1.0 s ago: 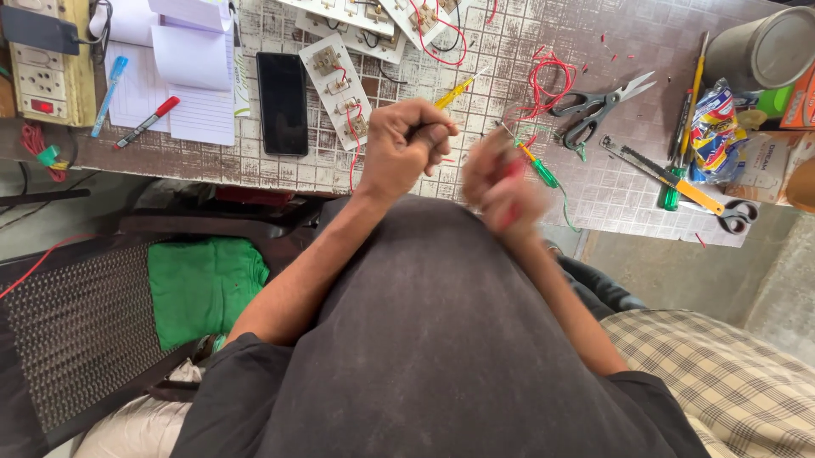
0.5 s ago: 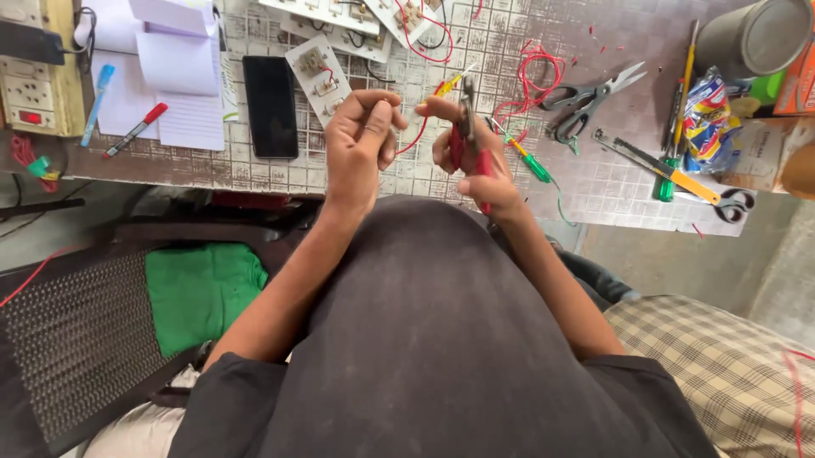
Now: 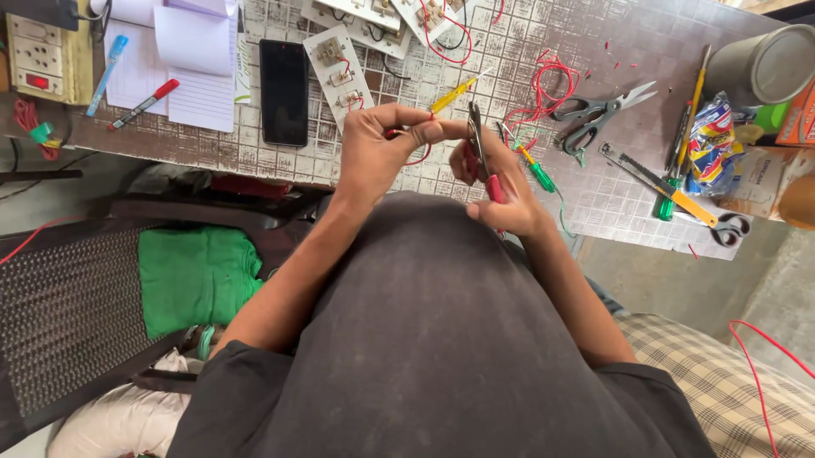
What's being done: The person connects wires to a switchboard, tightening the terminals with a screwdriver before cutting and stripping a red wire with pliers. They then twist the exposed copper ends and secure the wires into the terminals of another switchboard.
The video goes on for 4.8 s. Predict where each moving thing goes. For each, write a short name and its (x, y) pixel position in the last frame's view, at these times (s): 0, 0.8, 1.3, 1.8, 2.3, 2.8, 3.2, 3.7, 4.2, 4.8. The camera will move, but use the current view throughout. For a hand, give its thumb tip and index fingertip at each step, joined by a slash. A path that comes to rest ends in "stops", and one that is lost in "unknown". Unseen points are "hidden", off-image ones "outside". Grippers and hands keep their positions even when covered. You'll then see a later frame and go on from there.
red-handled pliers: (480, 153) (475, 160) (469, 163) (486, 147) (508, 150) stops
short red wire piece: (425, 150) (427, 137) (430, 143) (415, 133) (470, 142) (462, 156) (435, 150) (426, 156) (420, 163) (413, 165)
red switchboard lead wire: (360, 104) (360, 104) (360, 104) (359, 124) (358, 133) (348, 149) (392, 164) (388, 145) (390, 158) (386, 197)
narrow white switchboard: (339, 76) (339, 76) (339, 76) (339, 76) (339, 76) (357, 104) (355, 94) (366, 98) stops
left hand: (438, 126)/(435, 116) (444, 135)/(448, 129) (444, 142)/(434, 143) (418, 107)/(420, 97) (410, 194)/(399, 175) (379, 193)/(383, 187) (415, 158)/(392, 144) (418, 163)/(404, 146) (413, 171)/(412, 154) (410, 150)/(404, 142)
right hand: (474, 212)/(445, 130) (481, 197)/(487, 147) (474, 201)/(480, 161) (473, 153)/(508, 118) (462, 137)/(463, 136) (454, 153)/(454, 152) (433, 148)/(433, 145) (422, 162)/(424, 151) (416, 169)/(422, 163) (413, 156)/(419, 148)

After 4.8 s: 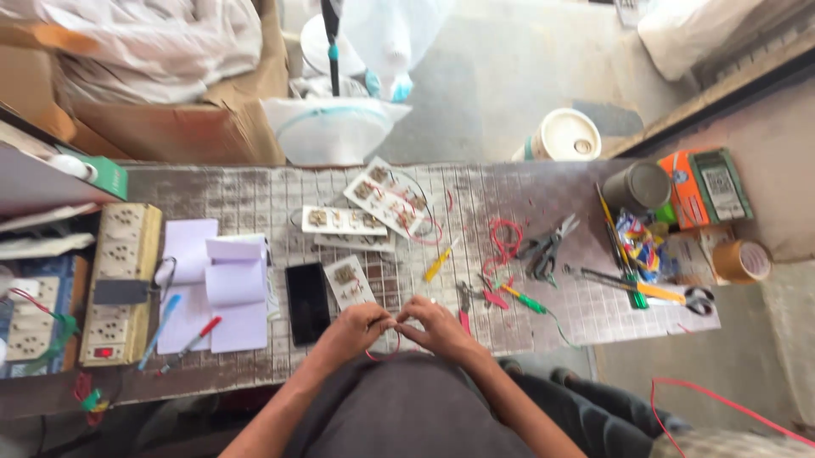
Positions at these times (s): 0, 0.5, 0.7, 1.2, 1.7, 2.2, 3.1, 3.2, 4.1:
short red wire piece: (399, 336) (399, 335) (399, 334) (399, 333) (399, 339) (399, 345) (403, 345) (402, 346) (372, 380)
red switchboard lead wire: (379, 356) (392, 357) (381, 316) (398, 356) (388, 352) (377, 348) (389, 346) (392, 347) (355, 336)
left hand: (393, 325)/(388, 320) (391, 321)/(389, 332) (389, 314)/(394, 326) (397, 326)/(394, 322) (383, 336)/(388, 349) (389, 341)/(387, 332) (394, 334)/(394, 335) (392, 333)/(396, 341) (347, 370)/(356, 377)
right hand: (397, 329)/(400, 322) (401, 330)/(400, 322) (401, 328)/(402, 322) (403, 330)/(402, 325) (400, 344)/(399, 336) (399, 339)/(398, 333) (402, 337)/(403, 335) (402, 339)/(404, 335) (374, 372)/(376, 364)

